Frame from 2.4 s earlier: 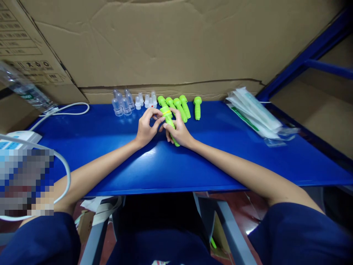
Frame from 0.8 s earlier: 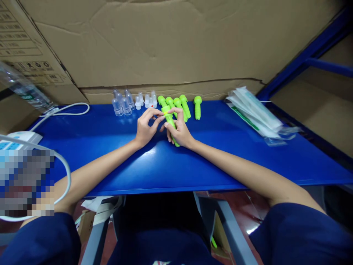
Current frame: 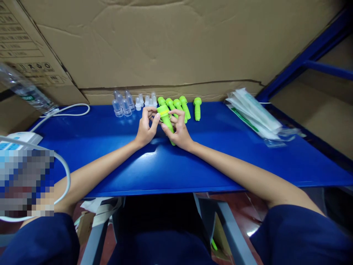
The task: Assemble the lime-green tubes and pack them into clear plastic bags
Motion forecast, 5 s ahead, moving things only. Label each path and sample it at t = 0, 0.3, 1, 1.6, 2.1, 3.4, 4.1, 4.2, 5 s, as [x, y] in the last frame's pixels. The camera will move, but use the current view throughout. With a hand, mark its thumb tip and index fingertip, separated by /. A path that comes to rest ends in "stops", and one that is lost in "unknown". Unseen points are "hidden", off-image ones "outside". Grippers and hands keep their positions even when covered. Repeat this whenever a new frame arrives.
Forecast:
lime-green tube: [167, 123] [164, 123] [164, 124] [167, 121] [168, 122] [177, 117] [172, 118] [174, 119] [170, 120]
white insert with clear tip: hidden hidden hidden hidden hidden [151, 108] [153, 114] stops
left hand: [159, 116]/[157, 111] [157, 115]/[159, 107] [158, 116]/[161, 110] [157, 115]/[161, 106] [160, 114]/[160, 108] [152, 114]/[154, 105] [153, 118]/[157, 113] [153, 119]/[157, 114] [153, 112]/[157, 106]
right hand: [161, 125]/[166, 115] [159, 127]/[164, 114] [158, 128]/[161, 113] [164, 120]/[158, 114] [165, 119]/[162, 117] [173, 111]/[173, 115] [169, 114]/[171, 116] [169, 114]/[170, 116] [166, 115]/[166, 115]

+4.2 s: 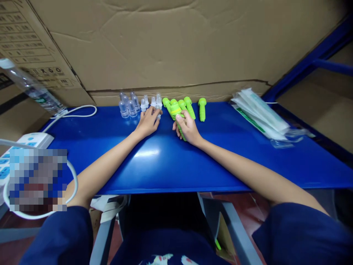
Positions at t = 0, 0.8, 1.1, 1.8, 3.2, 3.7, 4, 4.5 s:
lime-green tube: [179, 120] [177, 124] [174, 123] [170, 126] [170, 125] [169, 127] [169, 127] [219, 95]
white insert with clear tip: [158, 116] [157, 117] [151, 109] [157, 112] [158, 112] [159, 114] [159, 112] [222, 67]
left hand: [157, 120]/[161, 114] [158, 113]/[162, 107] [149, 107]/[149, 97] [159, 113]/[159, 105] [164, 118]/[157, 101] [164, 118]/[160, 105] [166, 118]/[161, 101] [167, 121]/[167, 103]
right hand: [174, 115]/[175, 117] [172, 116]/[171, 116] [169, 119]/[168, 120] [165, 124]/[165, 122] [166, 123]/[169, 113] [167, 130]/[159, 112] [168, 129]/[160, 112] [215, 93]/[223, 69]

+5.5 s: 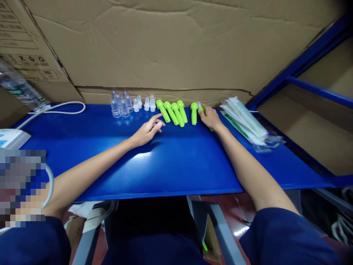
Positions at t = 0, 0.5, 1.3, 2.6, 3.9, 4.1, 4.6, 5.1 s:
lime-green tube: [194, 113] [194, 113] [190, 111] [196, 124] [185, 108] [179, 113] [176, 120] [178, 119]
white insert with clear tip: [153, 104] [153, 104] hidden [149, 116] [148, 111] [154, 114] [157, 119] [156, 119]
left hand: [162, 124]/[166, 114] [161, 121]/[164, 120] [155, 107]/[156, 101] [151, 117]/[151, 112] [152, 106]/[152, 105] [159, 112]/[157, 108] [166, 121]/[163, 115] [165, 122]/[163, 115]
right hand: [198, 111]/[200, 104] [203, 102]/[197, 105] [186, 115]/[184, 114] [190, 117]/[195, 108] [181, 111]/[179, 98] [176, 115]/[170, 103] [174, 119]/[165, 108] [173, 121]/[164, 109]

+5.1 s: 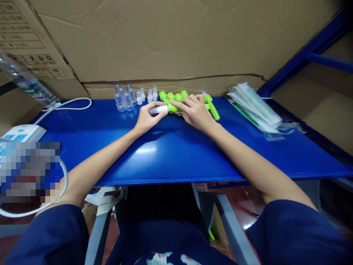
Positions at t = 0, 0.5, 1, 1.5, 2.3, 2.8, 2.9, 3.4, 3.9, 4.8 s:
lime-green tube: [181, 108] [180, 109] [181, 109] [178, 106] [174, 103] [175, 102] [174, 103] [165, 117] [170, 120] [196, 109]
white insert with clear tip: [159, 110] [159, 111] [160, 111] [157, 108] [151, 102] [152, 101] [152, 100] [156, 93] [164, 96] [192, 94]
left hand: [168, 112]/[166, 106] [169, 112]/[166, 106] [170, 114]/[169, 107] [167, 109]/[164, 105] [156, 102]/[152, 98] [153, 100]/[151, 97] [152, 100]/[151, 96] [155, 99]/[153, 94] [165, 106]/[162, 100] [163, 107]/[164, 108]
right hand: [177, 111]/[167, 100] [175, 112]/[166, 102] [173, 115]/[164, 104] [174, 112]/[173, 101] [178, 109]/[178, 100] [181, 106]/[181, 99] [180, 108]/[181, 103] [158, 125]/[170, 127] [158, 124]/[166, 101] [190, 105]/[194, 97]

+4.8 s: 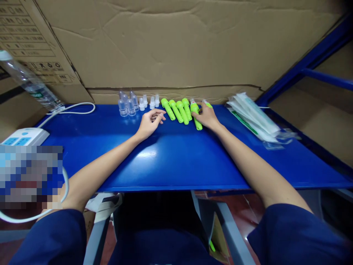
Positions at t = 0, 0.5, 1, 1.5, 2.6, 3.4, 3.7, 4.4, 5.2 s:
lime-green tube: [196, 117] [199, 115] hidden hidden [206, 115] stops
lime-green tube: [183, 113] [183, 113] [183, 113] [183, 113] [187, 114] [188, 120] [186, 121] [189, 129] [192, 133]
white insert with clear tip: [152, 103] [152, 103] [152, 103] [152, 103] hidden [156, 116] [155, 117] [155, 118] [152, 114]
left hand: [165, 114]/[165, 114] [166, 115]/[166, 116] [164, 116]/[165, 116] [159, 115]/[163, 112] [152, 104]/[152, 100] [156, 119]/[158, 114] [156, 120]/[159, 114] [156, 121]/[159, 115] [154, 113]/[151, 111]

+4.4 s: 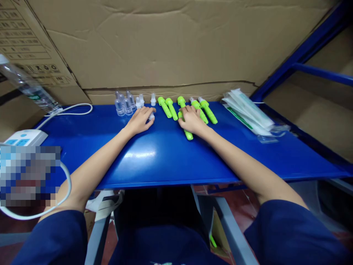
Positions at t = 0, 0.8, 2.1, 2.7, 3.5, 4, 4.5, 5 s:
lime-green tube: [185, 126] [187, 129] [173, 116] stops
left hand: [153, 119]/[156, 113] [150, 112]/[147, 109] [158, 118]/[160, 114] [162, 117]/[159, 112] [158, 113]/[157, 112] [160, 116]/[159, 114] [161, 115]/[160, 112] [161, 119]/[159, 111]
right hand: [180, 118]/[179, 110] [183, 127]/[177, 113] [174, 118]/[166, 111] [173, 117]/[168, 110] [172, 117]/[170, 112] [174, 118]/[172, 117] [175, 118]/[172, 114] [170, 121]/[166, 112]

